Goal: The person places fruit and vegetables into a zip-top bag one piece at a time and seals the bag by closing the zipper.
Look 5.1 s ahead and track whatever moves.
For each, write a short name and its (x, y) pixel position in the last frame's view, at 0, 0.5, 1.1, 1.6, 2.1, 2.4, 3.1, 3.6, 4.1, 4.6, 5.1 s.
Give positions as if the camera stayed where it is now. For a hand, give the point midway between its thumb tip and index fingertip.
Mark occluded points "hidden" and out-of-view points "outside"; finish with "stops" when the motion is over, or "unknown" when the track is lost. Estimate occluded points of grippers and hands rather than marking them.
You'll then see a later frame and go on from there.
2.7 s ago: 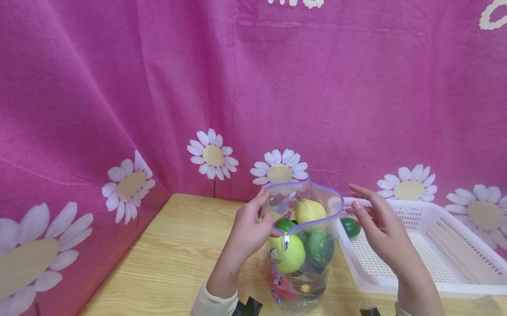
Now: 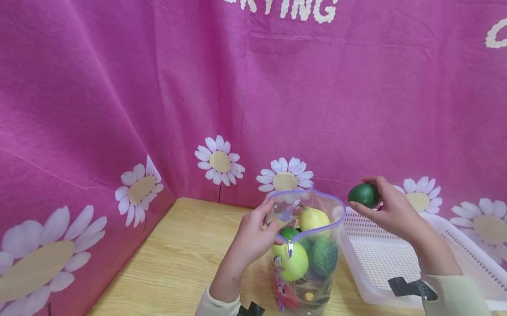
clear zip-top bag of fruit with purple zipper: (306, 251) (310, 251) (312, 257) (313, 259) (313, 259) (313, 258) (317, 258) (322, 259) (306, 251) (299, 246) (302, 250)
smooth dark green lime: (364, 197) (358, 205) (332, 216) (332, 219) (331, 222) (311, 235) (318, 240) (321, 244) (311, 231) (306, 230) (311, 241)
left hand: (279, 207) (289, 208) (299, 211) (299, 211) (299, 212) (298, 211) (307, 227) (317, 275) (284, 228) (272, 220) (283, 228)
right hand: (356, 194) (352, 203) (327, 211) (327, 214) (327, 214) (334, 210) (349, 212) (354, 213) (353, 212) (328, 223) (294, 236)

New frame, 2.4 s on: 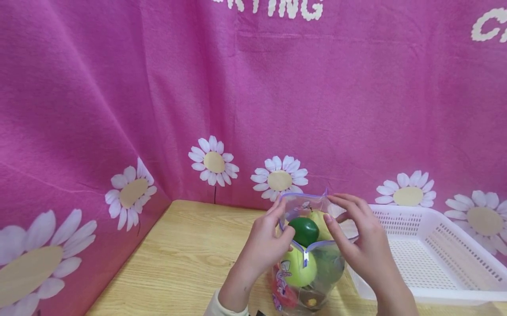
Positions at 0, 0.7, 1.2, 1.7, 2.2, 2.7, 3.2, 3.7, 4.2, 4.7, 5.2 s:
clear zip-top bag of fruit with purple zipper: (307, 255) (311, 255) (317, 256) (300, 248) (294, 244) (296, 247) (296, 253) (293, 256) (294, 254) (288, 253) (284, 252)
smooth dark green lime: (303, 232) (310, 236) (313, 239) (303, 227) (297, 226) (301, 237) (308, 231) (303, 233) (303, 240) (302, 246) (297, 237)
left hand: (291, 209) (300, 224) (311, 272) (278, 226) (265, 218) (277, 226) (286, 229) (281, 237) (267, 232) (248, 223) (235, 216)
right hand: (327, 206) (342, 208) (348, 208) (346, 208) (322, 219) (287, 233) (286, 236) (287, 236) (298, 234) (306, 229) (317, 225)

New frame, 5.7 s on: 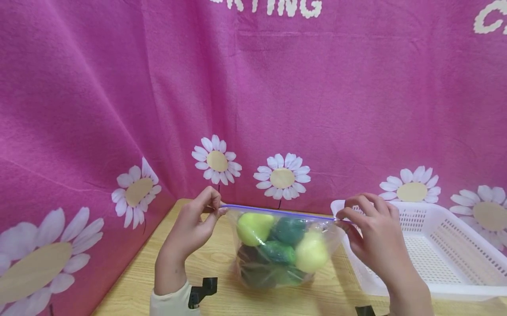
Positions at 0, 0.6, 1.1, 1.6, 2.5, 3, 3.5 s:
clear zip-top bag of fruit with purple zipper: (281, 247) (279, 247) (283, 262) (281, 252) (282, 244) (282, 240) hidden
smooth dark green lime: (289, 230) (287, 227) (292, 236) (286, 224) (281, 214) (280, 211) hidden
left hand: (226, 209) (223, 203) (229, 203) (242, 202) (267, 233) (268, 231) unknown
right hand: (337, 219) (346, 217) (346, 218) (325, 204) (299, 233) (291, 239) unknown

